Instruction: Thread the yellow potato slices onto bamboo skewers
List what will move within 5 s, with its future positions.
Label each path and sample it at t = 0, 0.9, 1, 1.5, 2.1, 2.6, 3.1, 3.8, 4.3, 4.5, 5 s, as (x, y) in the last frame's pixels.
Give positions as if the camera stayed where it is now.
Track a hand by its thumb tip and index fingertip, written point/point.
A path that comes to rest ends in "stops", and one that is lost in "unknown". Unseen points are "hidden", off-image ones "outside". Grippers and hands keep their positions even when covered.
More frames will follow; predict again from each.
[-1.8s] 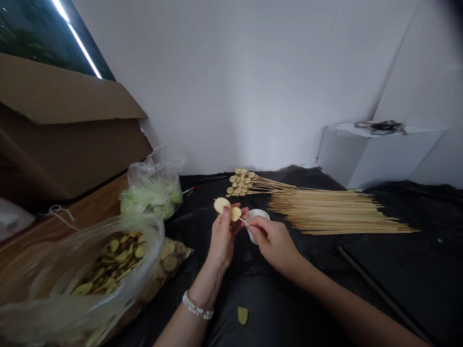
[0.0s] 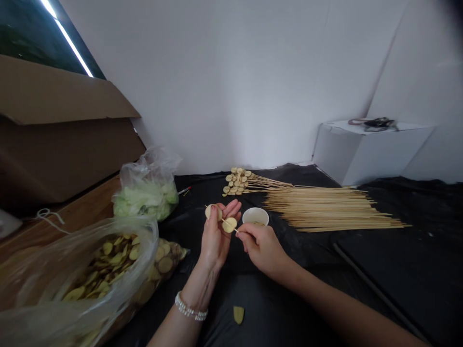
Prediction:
bamboo skewer: (237, 231) (234, 230) (235, 230) (240, 225) (264, 210) (250, 223) (262, 211) (254, 219) stops
round yellow potato slice: (229, 225) (229, 224) (230, 224) (234, 220) (254, 202) (239, 219) (253, 205) (245, 215) stops
large oval potato slice: (213, 213) (222, 219) (222, 219) (222, 213) (248, 196) (230, 213) (247, 198) (235, 210) stops
small yellow potato slice: hidden hidden hidden hidden hidden hidden (237, 214) (215, 206) (212, 205) stops
white paper cup: (255, 219) (255, 219) (255, 219) (255, 219) (254, 223) (247, 239) (251, 226) stops
left hand: (215, 205)/(224, 209) (217, 208)/(228, 213) (216, 207)/(229, 210) (231, 210)/(232, 201) (244, 220)/(249, 216) (246, 228)/(249, 225) (235, 213)/(235, 213) (217, 209)/(215, 205) (215, 209)/(213, 205) (215, 209)/(213, 203) (212, 208)/(210, 205)
right hand: (242, 233)/(239, 243) (239, 233)/(236, 243) (239, 232)/(235, 241) (245, 226)/(238, 229) (261, 213)/(258, 212) (250, 223)/(245, 225) (258, 212)/(255, 214) (254, 219)/(247, 223) stops

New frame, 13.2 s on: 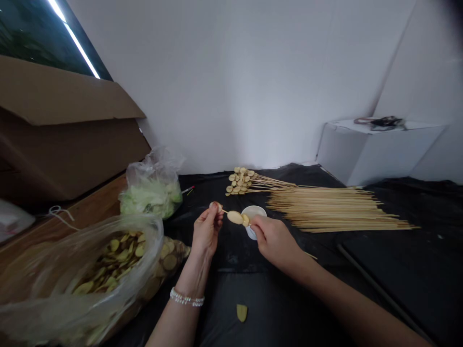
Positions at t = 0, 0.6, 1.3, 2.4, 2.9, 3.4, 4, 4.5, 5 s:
round yellow potato slice: (245, 221) (244, 219) (243, 220) (239, 224) (242, 222) (243, 219) (242, 222) (243, 217) (238, 212)
large oval potato slice: (235, 217) (234, 215) (234, 216) (232, 217) (233, 217) (233, 215) (234, 215) (234, 212) (227, 208)

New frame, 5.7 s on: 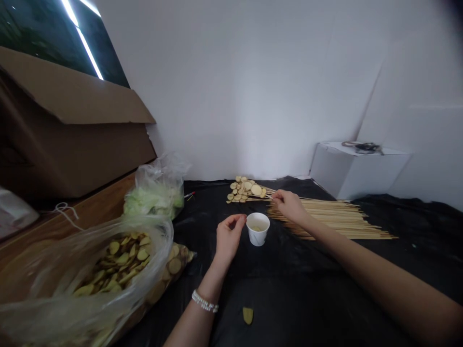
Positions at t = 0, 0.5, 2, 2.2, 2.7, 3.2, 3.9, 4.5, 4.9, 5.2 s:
bamboo skewer: (275, 197) (260, 196) hidden hidden hidden hidden hidden hidden hidden hidden
round yellow potato slice: (263, 193) (243, 193) hidden hidden hidden hidden hidden hidden hidden hidden
large oval potato slice: (256, 190) (238, 192) hidden hidden hidden hidden hidden hidden hidden hidden
small yellow potato slice: (248, 186) (232, 191) hidden hidden hidden hidden hidden hidden hidden hidden
bamboo skewer: hidden hidden hidden hidden hidden hidden (316, 234) (279, 210) (271, 221) (269, 226)
left hand: (245, 217)/(247, 217) (244, 218)/(246, 218) (255, 223)/(257, 222) (256, 224)/(256, 223) (255, 224)/(256, 223) (256, 223)/(256, 223) (255, 223)/(256, 223) (252, 224)/(256, 222) (251, 225)/(257, 223) (249, 231)/(255, 220)
right hand: (275, 200)/(271, 201) (254, 194)/(252, 195) (315, 220)/(309, 222) (320, 224)/(316, 226) (319, 231)/(317, 235) (315, 230)/(313, 233) (310, 228)/(309, 229) (274, 210)/(277, 217) (265, 218)/(262, 224) (262, 222)/(257, 222)

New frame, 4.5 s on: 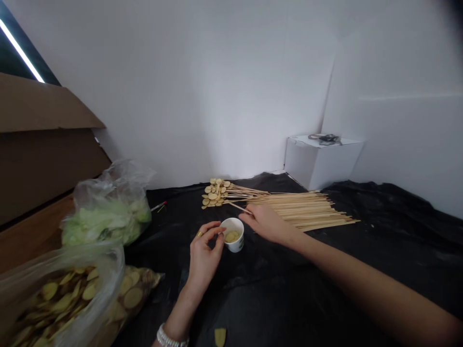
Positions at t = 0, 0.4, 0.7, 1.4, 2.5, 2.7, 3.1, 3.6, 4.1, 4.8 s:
white paper cup: (233, 234) (230, 235) (229, 237) (230, 241) (228, 247) stops
bamboo skewer: (250, 213) (243, 226) (241, 232) (242, 235) (238, 240) stops
left hand: (222, 234)/(227, 230) (220, 236)/(228, 231) (219, 241)/(226, 227) (224, 240)/(229, 237) (225, 243)/(227, 238) stops
right hand: (245, 214)/(250, 220) (236, 224)/(235, 230) (233, 229)/(229, 229) (232, 232)/(227, 229) (231, 239)/(222, 236) stops

